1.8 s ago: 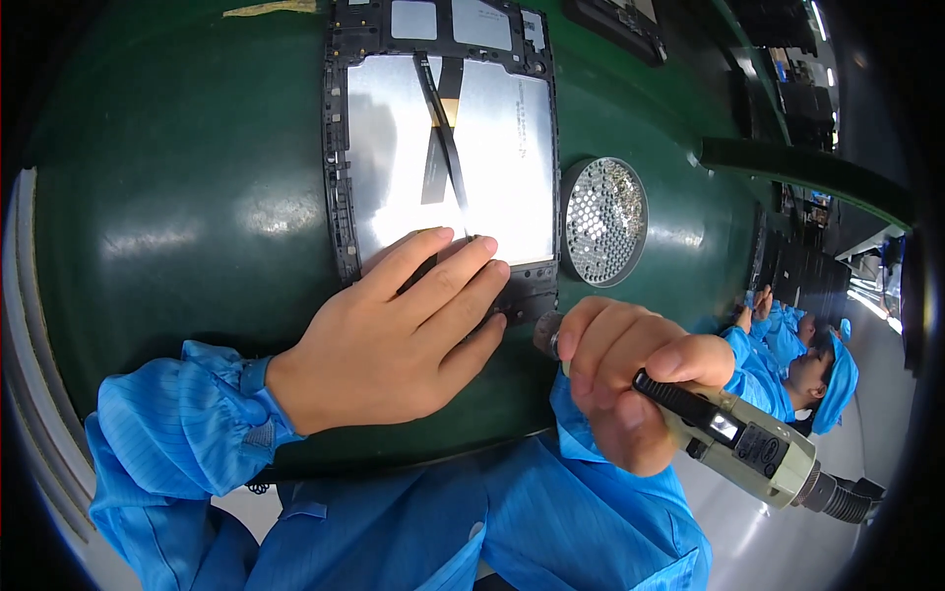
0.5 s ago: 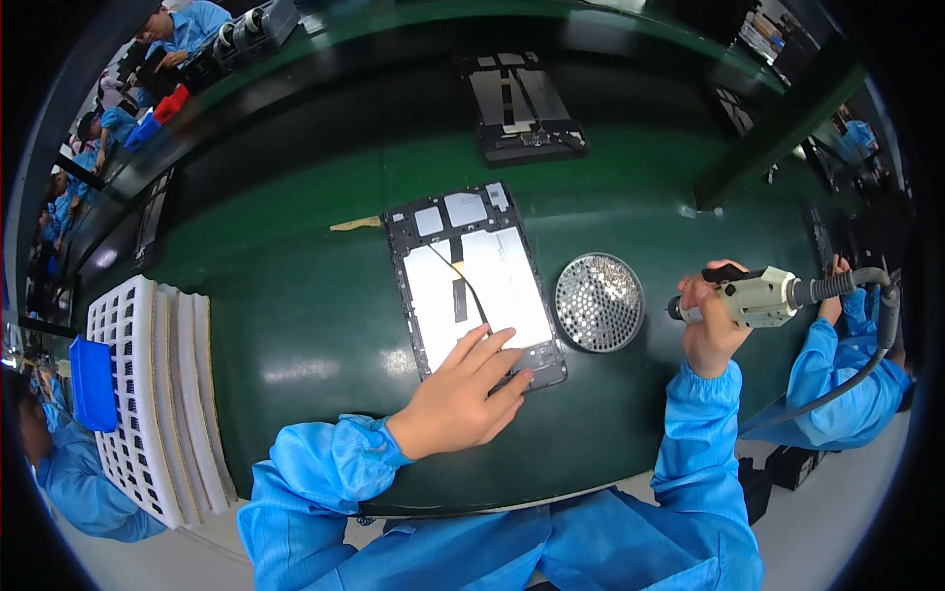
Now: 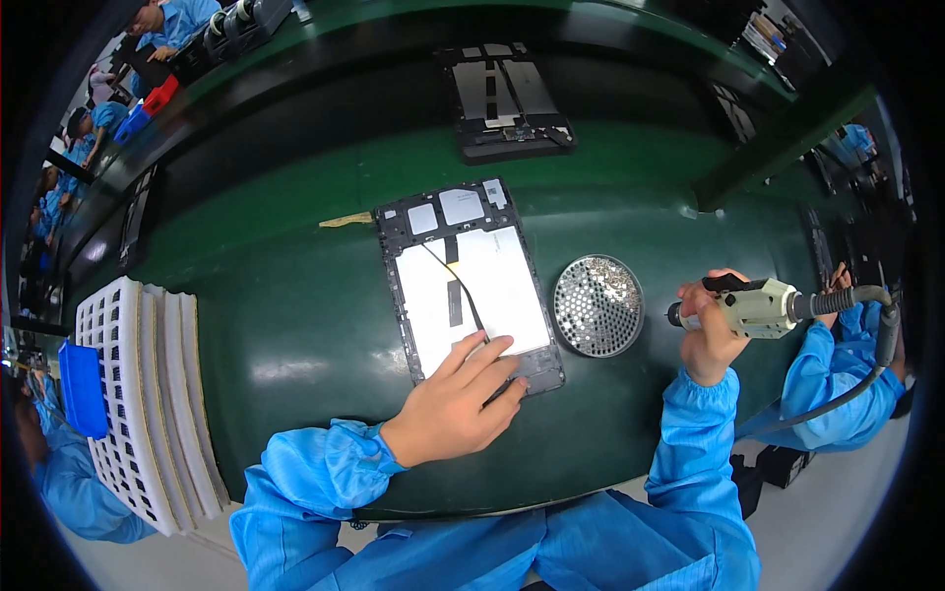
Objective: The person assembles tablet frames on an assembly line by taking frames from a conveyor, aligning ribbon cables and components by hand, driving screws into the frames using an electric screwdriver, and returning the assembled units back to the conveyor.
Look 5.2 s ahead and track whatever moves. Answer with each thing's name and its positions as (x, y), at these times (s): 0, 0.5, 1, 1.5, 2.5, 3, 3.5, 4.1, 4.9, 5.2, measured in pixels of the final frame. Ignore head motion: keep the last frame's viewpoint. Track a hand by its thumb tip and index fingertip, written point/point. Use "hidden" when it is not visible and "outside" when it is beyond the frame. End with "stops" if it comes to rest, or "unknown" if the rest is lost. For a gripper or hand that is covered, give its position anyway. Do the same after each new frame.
pale green electric screwdriver: (750, 309) (755, 303) (757, 304) (759, 303) (752, 301) (748, 294) (726, 292) (740, 285) (752, 291) (750, 293)
black tablet frame with silver panel: (467, 288) (471, 291) (469, 297) (475, 293) (344, 265) (250, 170) stops
black tablet frame with silver panel: (505, 100) (505, 100) (505, 100) (505, 100) (505, 100) (505, 100) (430, 87) (478, 294) (465, 278) (465, 278)
left hand: (509, 407)/(518, 385) (505, 401)/(511, 385) (503, 403)/(508, 388) (499, 401)/(512, 382) (392, 358)/(405, 321) (381, 197)/(381, 140) (355, 150)/(373, 113) (464, 398)/(459, 348) (510, 403)/(518, 388) (520, 387)/(528, 375)
right hand: (701, 295)/(716, 272) (699, 289)/(712, 266) (702, 290)/(713, 269) (706, 289)/(714, 261) (707, 289)/(720, 268) (699, 285)/(715, 263) (680, 287)/(700, 263) (685, 280)/(699, 254) (701, 292)/(704, 252) (701, 295)/(703, 253)

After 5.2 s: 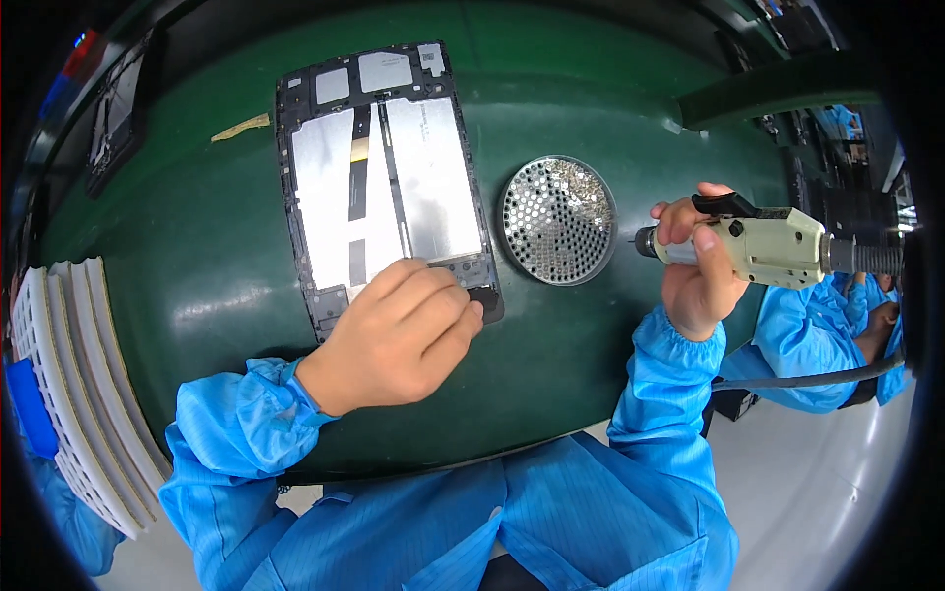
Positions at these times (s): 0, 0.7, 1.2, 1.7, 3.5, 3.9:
pale green electric screwdriver: (760, 245) (758, 235) (732, 269) (715, 274) (647, 344) (652, 342)
black tablet frame with silver panel: (384, 188) (386, 183) (389, 181) (391, 183) (400, 181) (403, 179)
left hand: (461, 326)/(471, 314) (431, 343)/(465, 304) (438, 340)/(468, 302) (435, 342)/(467, 300) (453, 325)/(470, 292) (455, 328)/(474, 295)
right hand: (700, 233)/(705, 181) (700, 211)/(703, 159) (655, 263)/(682, 205) (638, 269)/(662, 218) (543, 338)/(563, 275) (547, 336)/(568, 268)

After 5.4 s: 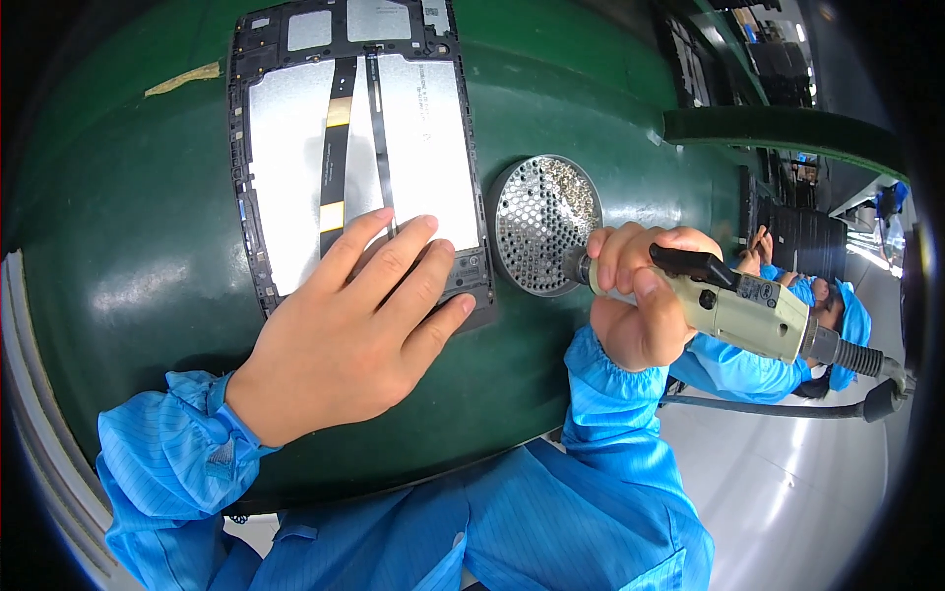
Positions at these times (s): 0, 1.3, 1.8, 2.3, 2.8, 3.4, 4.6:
pale green electric screwdriver: (727, 306) (677, 452) (671, 457) (760, 392) (756, 334) (746, 334) (732, 318)
left hand: (416, 344)/(450, 305) (413, 350)/(426, 324) (420, 346)/(426, 321) (426, 338)/(436, 314) (405, 316)/(413, 311) (383, 317)/(390, 307) (400, 336)/(415, 312)
right hand: (638, 276)/(678, 233) (539, 416)/(579, 344) (524, 418)/(565, 347) (677, 375)/(722, 299) (696, 310)/(726, 261) (680, 304)/(715, 266) (675, 290)/(700, 256)

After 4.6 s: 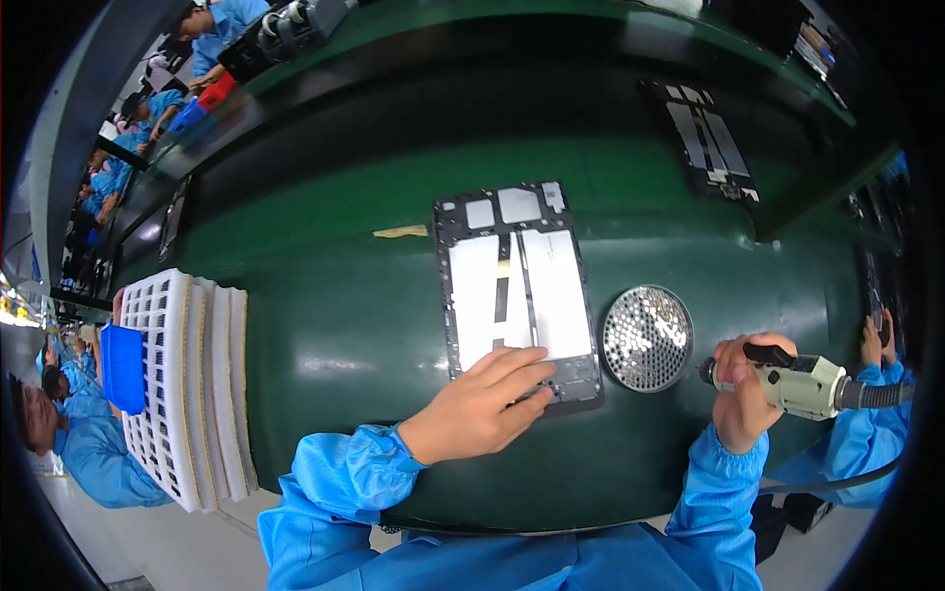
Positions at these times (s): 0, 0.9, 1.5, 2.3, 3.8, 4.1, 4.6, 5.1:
pale green electric screwdriver: (794, 384) (792, 350) (784, 369) (798, 370) (810, 363) (814, 333) (806, 338) (794, 335)
black tablet frame with silver panel: (515, 295) (454, 199) (417, 136) (351, 148) stops
black tablet frame with silver panel: (706, 140) (706, 140) (706, 140) (706, 140) (706, 140) (706, 140) (646, 112) (620, 109)
left hand: (535, 410)/(546, 393) (481, 289)/(474, 228) (433, 215)/(429, 200) (243, 471)/(193, 384) outside (622, 207)/(628, 168) (623, 184)/(648, 153) (578, 148)/(583, 119)
right hand: (738, 369)/(760, 335) (752, 343)/(755, 335) (741, 351)/(762, 327) (746, 349)/(766, 324) (764, 350)/(782, 322) (773, 329)/(793, 305) (774, 331)/(791, 314) (760, 333)/(779, 314)

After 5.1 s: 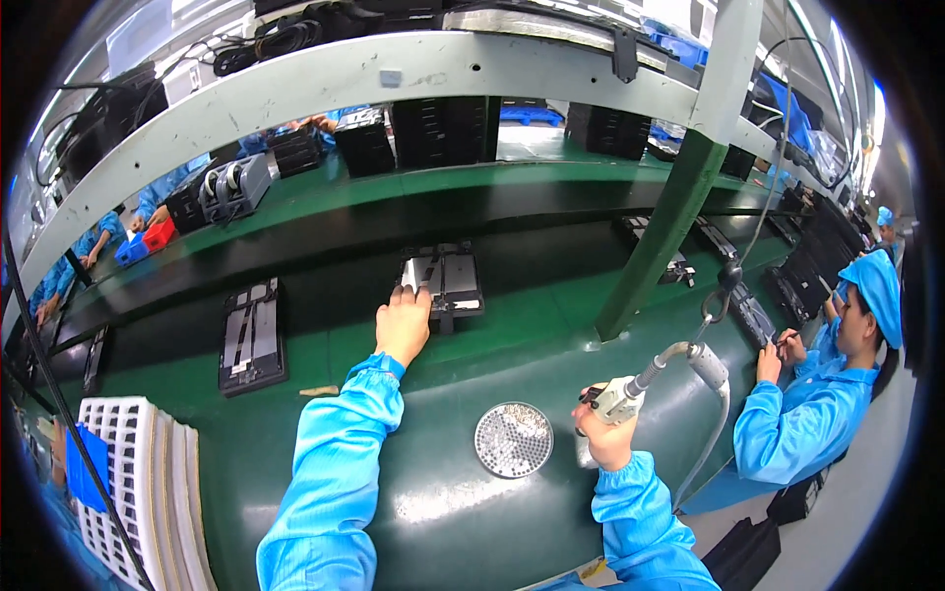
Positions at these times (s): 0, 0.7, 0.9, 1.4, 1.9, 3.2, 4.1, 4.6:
pale green electric screwdriver: (613, 402) (627, 402) (628, 405) (629, 407) (630, 408) (580, 405) (574, 419) (528, 453)
black tablet frame with silver panel: (442, 281) (400, 435) (400, 436) (401, 435) (400, 435) (409, 417) stops
left hand: (418, 315)/(421, 292) (389, 516)/(396, 487) (424, 534)/(443, 519) (441, 518)/(441, 506) (437, 516)/(439, 502) (456, 494)/(468, 478) (460, 492)/(471, 478) (465, 490)/(469, 478)
right hand: (578, 411)/(591, 392) (586, 410)/(593, 389) (586, 412)/(594, 391) (586, 416)/(593, 393) (585, 419)/(593, 394) (536, 423)/(544, 392) (541, 435)/(551, 396) (490, 472)/(495, 442)

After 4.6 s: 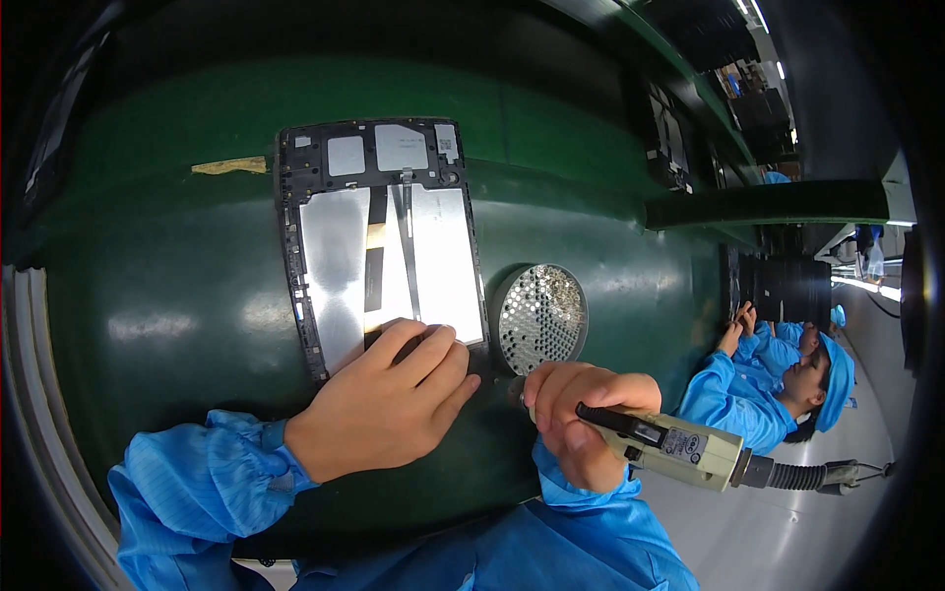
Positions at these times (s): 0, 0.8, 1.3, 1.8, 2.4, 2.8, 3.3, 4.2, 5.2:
pale green electric screwdriver: (667, 445) (646, 434) (686, 349) (680, 351) (663, 474) (633, 463) (633, 437) (698, 400) (692, 400)
black tablet frame with silver panel: (384, 257) (382, 255) (382, 255) (383, 256) (391, 257) (397, 257) (419, 251) (384, 251) (388, 260)
left hand: (454, 398)/(463, 377) (450, 395)/(462, 375) (445, 401)/(463, 372) (445, 401)/(463, 371) (440, 411)/(449, 390) (438, 409)/(438, 394) (458, 393)/(461, 379) (425, 390)/(441, 381) (415, 406)/(431, 390)
right hand: (568, 434)/(598, 391) (539, 418)/(570, 389) (603, 328)/(635, 291) (595, 335)/(630, 298) (543, 448)/(585, 418) (519, 437)/(545, 406) (530, 415)/(556, 382) (628, 378)/(662, 352) (634, 381)/(669, 346)

